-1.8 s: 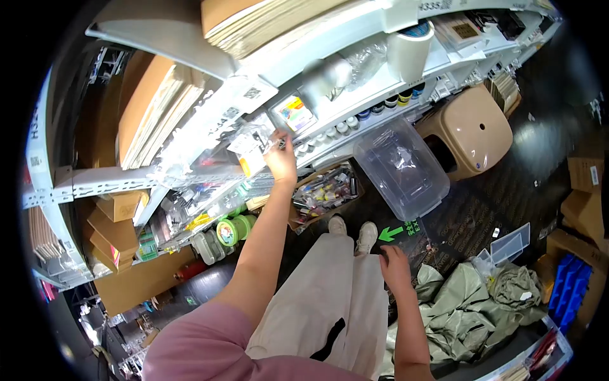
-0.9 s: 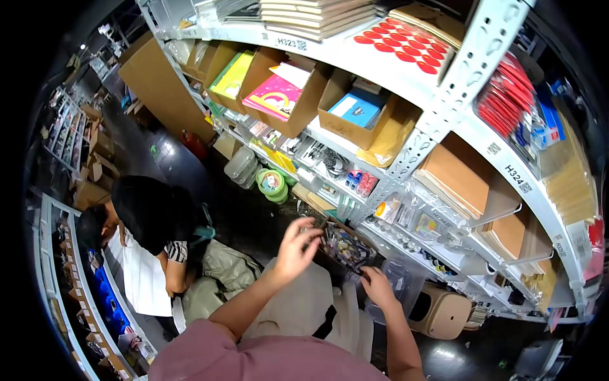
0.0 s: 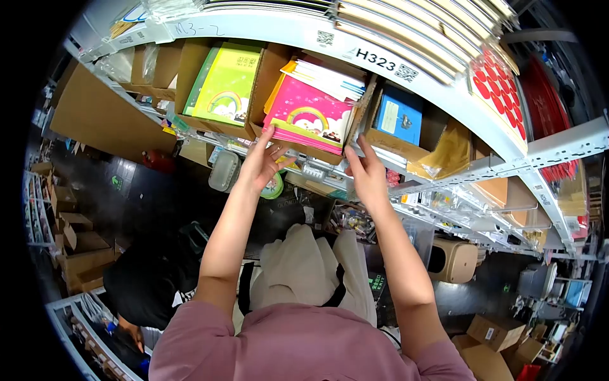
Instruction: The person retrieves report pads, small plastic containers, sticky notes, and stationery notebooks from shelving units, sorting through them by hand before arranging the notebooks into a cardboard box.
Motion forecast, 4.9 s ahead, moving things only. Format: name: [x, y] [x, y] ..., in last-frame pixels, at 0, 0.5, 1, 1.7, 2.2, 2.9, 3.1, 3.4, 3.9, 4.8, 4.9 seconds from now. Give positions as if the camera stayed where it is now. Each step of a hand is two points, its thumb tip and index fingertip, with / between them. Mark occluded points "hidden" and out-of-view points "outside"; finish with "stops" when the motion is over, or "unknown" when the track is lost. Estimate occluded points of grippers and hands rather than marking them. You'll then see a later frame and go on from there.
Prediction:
open brown cardboard box: [312, 107] [311, 121] [307, 137] [305, 137] [311, 137] [309, 207] [349, 273] [420, 300] [475, 317] [489, 270] [489, 268]
stack of pink rainbow notebooks: hidden hidden [324, 85] [324, 85] [327, 89] [319, 169] [353, 239] [421, 276] [476, 302] [486, 263] [484, 262]
stack of Lexicon notebooks: [325, 78] [316, 91] [304, 126] [306, 129] [312, 131] [314, 243] [361, 312] [424, 330] [477, 328] [490, 273] [490, 272]
stack of pink and yellow rainbow notebooks: [307, 116] [302, 144] [291, 183] [289, 183] [292, 184] [305, 287] [341, 334] [376, 344] [434, 337] [467, 279] [465, 278]
left hand: [271, 128]/[278, 129] [271, 160]/[278, 158] [265, 207]/[261, 198] [242, 197]/[246, 179] [254, 171]/[255, 145] [258, 292]/[260, 262] [298, 341]/[291, 315] [339, 346]/[336, 320] [427, 320]/[431, 310] [466, 265]/[464, 259] [465, 264]/[462, 257]
right hand: [348, 151]/[359, 139] [346, 171]/[351, 171] [334, 217]/[342, 215] [357, 184]/[356, 162] [341, 197]/[349, 172] [345, 289]/[354, 250] [375, 329]/[382, 294] [398, 346]/[412, 317] [439, 348]/[446, 336] [469, 290]/[470, 285] [467, 290]/[469, 285]

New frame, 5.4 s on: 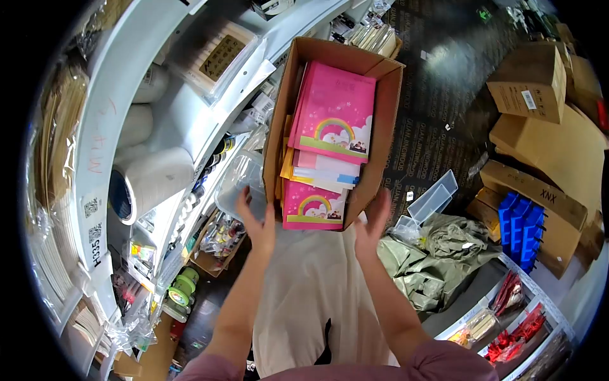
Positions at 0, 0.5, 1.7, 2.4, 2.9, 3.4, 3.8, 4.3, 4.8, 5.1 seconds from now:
stack of pink rainbow notebooks: [334, 111] [333, 112] [325, 176] [347, 206] [348, 156] [344, 146] [350, 146] [313, 231] [288, 262] [302, 255]
left hand: [273, 207]/[254, 188] [305, 184]/[304, 162] [290, 188]/[288, 144] [306, 222]/[293, 190] [324, 176]/[308, 137] [330, 160]/[303, 133] [335, 182]/[307, 153] [302, 235]/[302, 203] [276, 245]/[299, 218] [289, 239]/[306, 209]
right hand: [353, 215]/[371, 191] [351, 158]/[335, 165] [340, 215]/[319, 207] [347, 239]/[404, 166] [352, 169]/[367, 125] [347, 164]/[360, 136] [359, 170]/[365, 143] [307, 279]/[325, 239] [292, 313]/[297, 262] [307, 304]/[318, 252]

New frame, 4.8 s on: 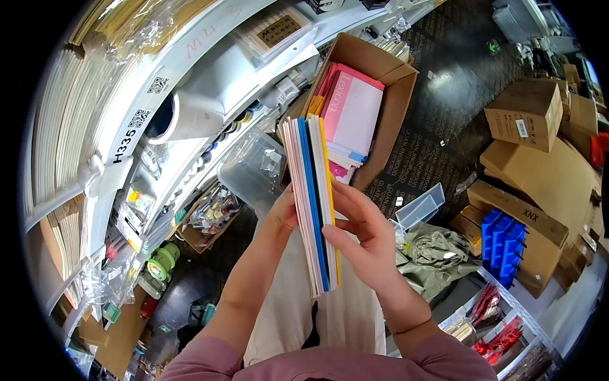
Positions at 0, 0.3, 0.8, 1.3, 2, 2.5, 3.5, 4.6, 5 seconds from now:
stack of pink rainbow notebooks: [312, 202] [322, 204] [311, 221] [250, 216] [257, 222] [257, 217] [339, 149] [347, 129] [347, 129]
stack of Lexicon notebooks: [349, 114] [349, 114] [349, 114] [348, 118] [345, 115] [357, 126] [463, 188] [336, 199] [348, 193]
clear plastic wrapper: hidden hidden hidden hidden hidden hidden [416, 164] [382, 170] [319, 117]
left hand: [304, 185]/[324, 170] [310, 190]/[324, 171] [293, 224]/[288, 208] [230, 226]/[231, 214] [239, 229]/[239, 221] [242, 226]/[240, 216] [335, 145]/[324, 133] [307, 160]/[326, 148] [313, 181]/[310, 166]
right hand: [324, 232]/[337, 183] [338, 225]/[354, 178] [326, 240]/[348, 211] [355, 153]/[346, 156] [363, 135]/[355, 136] [371, 152]/[372, 150] [459, 227]/[447, 207] [409, 261]/[399, 221] [370, 224]/[375, 199]

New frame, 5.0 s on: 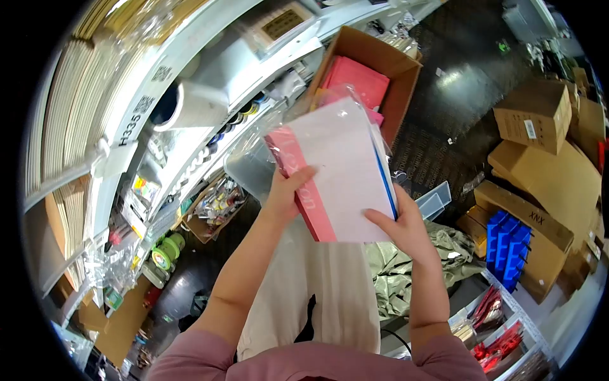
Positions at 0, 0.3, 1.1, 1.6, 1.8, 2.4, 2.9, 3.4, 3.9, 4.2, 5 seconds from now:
stack of pink rainbow notebooks: [373, 118] [373, 118] [373, 118] [373, 118] [373, 118] [373, 118] hidden hidden hidden hidden [353, 145]
stack of Lexicon notebooks: [335, 173] [333, 229] [355, 154] [358, 157] [354, 151] [354, 139] [343, 141] [343, 139] [346, 141] [348, 143] [362, 186]
clear plastic wrapper: [319, 107] [291, 163] hidden hidden hidden hidden hidden hidden hidden hidden hidden
left hand: [311, 169]/[310, 155] [264, 177]/[274, 170] [318, 180]/[291, 138] [339, 150]/[327, 129] [341, 147]/[325, 120] [332, 151]/[316, 126] [332, 151]/[309, 135] [336, 146]/[310, 129] [342, 142]/[315, 130] [338, 150]/[312, 129] [330, 176]/[312, 155]
right hand: [366, 213]/[373, 189] [368, 250]/[367, 230] [362, 201]/[374, 175] [363, 155]/[371, 144] [355, 153]/[382, 132] [352, 156]/[377, 143] [349, 149]/[377, 137] [345, 150]/[376, 137] [347, 154]/[376, 142] [349, 156]/[377, 142] [368, 155]/[381, 103]

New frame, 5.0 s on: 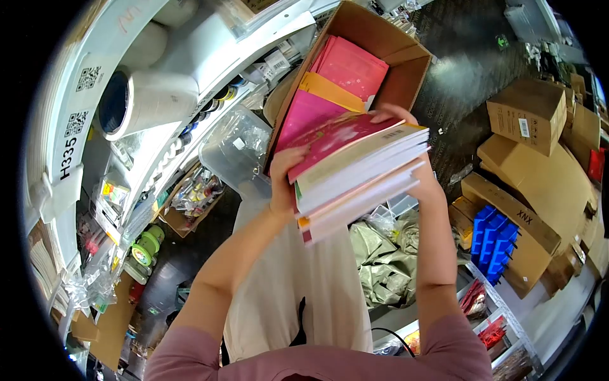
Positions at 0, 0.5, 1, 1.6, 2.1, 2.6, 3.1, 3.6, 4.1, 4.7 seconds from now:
stack of pink rainbow notebooks: [354, 154] [338, 137] [322, 143] [332, 141] [348, 136] [383, 70] [382, 19] [385, 19] [383, 17] [378, 76]
stack of Lexicon notebooks: [360, 200] [335, 172] [323, 175] [332, 169] [348, 165] [369, 93] [374, 49] [374, 48] [373, 48] [360, 96]
stack of pink and yellow rainbow notebooks: [312, 112] [312, 112] [312, 112] [312, 112] [312, 112] [315, 139] [329, 131] [334, 137] [320, 171] [317, 173]
left hand: [319, 183]/[299, 158] [326, 168]/[287, 125] [318, 163]/[298, 135] [322, 159]/[303, 121] [335, 151]/[329, 114] [338, 145]/[317, 108] [353, 126]/[345, 89] [329, 136]/[338, 113] [318, 193]/[329, 179] [320, 185]/[331, 175]
right hand: [369, 164]/[390, 99] [362, 190]/[404, 97] [353, 168]/[326, 118] [366, 168]/[355, 132] [382, 157]/[370, 110] [404, 118]/[423, 82] [398, 61]/[413, 38] [398, 60]/[412, 33] [395, 59]/[410, 32] [388, 121]/[411, 94]

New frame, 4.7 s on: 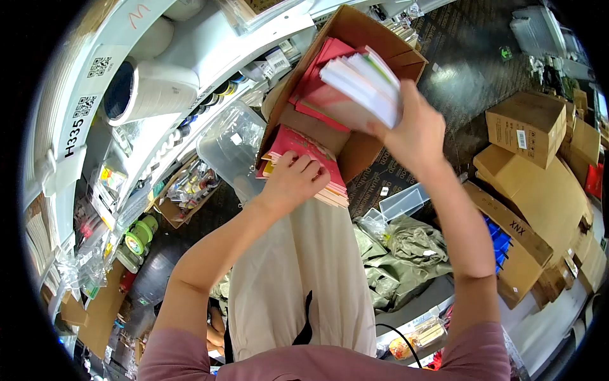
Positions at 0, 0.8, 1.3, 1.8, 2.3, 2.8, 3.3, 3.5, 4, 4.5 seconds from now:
stack of pink rainbow notebooks: [369, 78] [322, 144] [331, 150] [331, 148] [331, 148] [330, 144] [339, 139] stops
stack of Lexicon notebooks: [350, 97] [315, 168] [327, 176] [327, 174] [328, 175] [325, 170] [331, 156] stops
stack of pink and yellow rainbow notebooks: [304, 169] [308, 185] [317, 190] [317, 190] [318, 190] [319, 187] [326, 170] stops
stack of red rainbow notebooks: [322, 88] [322, 88] [333, 81] [333, 81] [334, 83] [353, 63] [358, 46] [356, 42] [357, 45] [350, 52]
left hand: [309, 181]/[320, 172] [311, 172]/[337, 141] [307, 181]/[329, 148] [306, 181]/[329, 148] [307, 181]/[330, 149] [307, 178]/[337, 144] [322, 163]/[346, 125] [322, 165]/[345, 126] [320, 162]/[346, 124] [323, 160]/[345, 122]
right hand: [376, 122]/[400, 97] [340, 174]/[343, 141] [331, 67]/[352, 45] [321, 74]/[355, 51] [342, 81]/[355, 59] [369, 68]/[369, 47] [379, 48]/[378, 29] [374, 54]/[373, 34] [369, 48]/[375, 30] [361, 55]/[369, 32]

